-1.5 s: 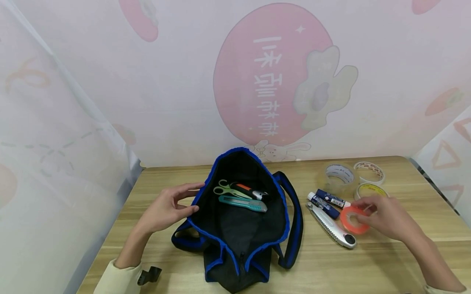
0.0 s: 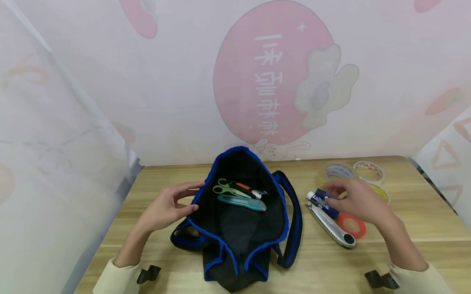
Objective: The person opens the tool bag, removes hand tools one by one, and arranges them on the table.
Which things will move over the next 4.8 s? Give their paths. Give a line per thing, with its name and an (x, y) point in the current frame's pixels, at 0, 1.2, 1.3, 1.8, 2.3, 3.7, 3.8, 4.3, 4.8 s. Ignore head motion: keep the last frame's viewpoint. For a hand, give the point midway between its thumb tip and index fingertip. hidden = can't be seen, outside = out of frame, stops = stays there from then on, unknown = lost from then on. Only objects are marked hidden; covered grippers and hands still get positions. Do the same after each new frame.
teal utility knife: (243, 203) (243, 203) (243, 203) (243, 203) (241, 201) (234, 198) (234, 197) (241, 192) (263, 190)
right hand: (314, 195) (248, 183) (242, 184) (229, 189) (229, 198) (227, 200) (226, 199) (235, 195) (257, 194)

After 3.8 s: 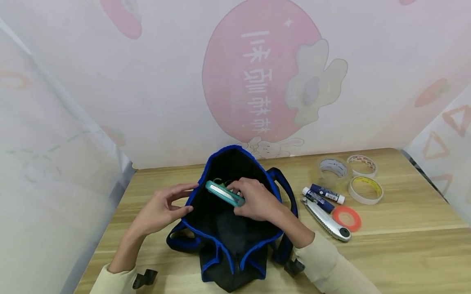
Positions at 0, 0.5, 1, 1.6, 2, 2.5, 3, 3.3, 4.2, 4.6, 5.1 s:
teal utility knife: (230, 197) (235, 191) (258, 188) (289, 187) (303, 195) (315, 210) (316, 221) (317, 225) (318, 227) (318, 232) (319, 231)
right hand: (221, 199) (230, 195) (252, 193) (282, 192) (296, 199) (306, 214) (308, 225) (307, 228) (307, 229) (309, 225) (299, 212)

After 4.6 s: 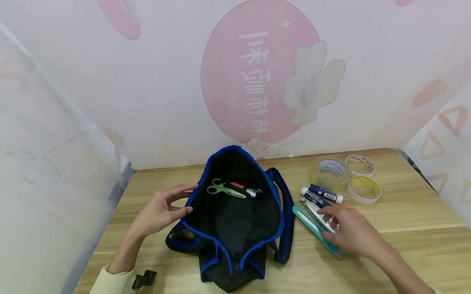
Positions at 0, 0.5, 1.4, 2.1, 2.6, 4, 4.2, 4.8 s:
right hand: (308, 224) (298, 211) (260, 191) (235, 187) (226, 186) (225, 192) (218, 191) (220, 194)

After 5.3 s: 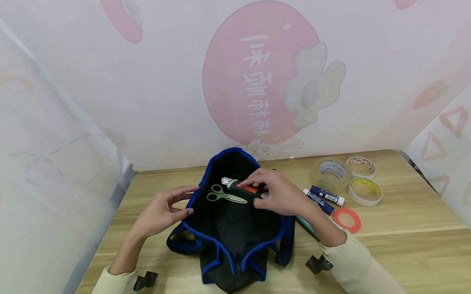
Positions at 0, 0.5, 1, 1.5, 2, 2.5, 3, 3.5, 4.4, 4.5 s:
black and orange utility knife: (252, 191) (279, 191) (308, 192) (339, 199) (361, 209) (376, 218) (379, 227) stops
right hand: (238, 192) (265, 190) (293, 192) (324, 199) (344, 210) (360, 215) (360, 219) (334, 203) (279, 182) (273, 180)

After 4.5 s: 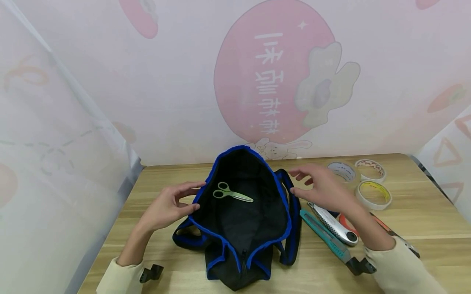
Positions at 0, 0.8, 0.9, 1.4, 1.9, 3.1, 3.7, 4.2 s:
light green scissors: (230, 193) (230, 193) (230, 193) (230, 193) (230, 193) (232, 196) (236, 190) (258, 187)
right hand: (280, 180) (243, 181) (238, 183) (227, 188) (224, 191) (227, 199) (234, 194) (256, 191)

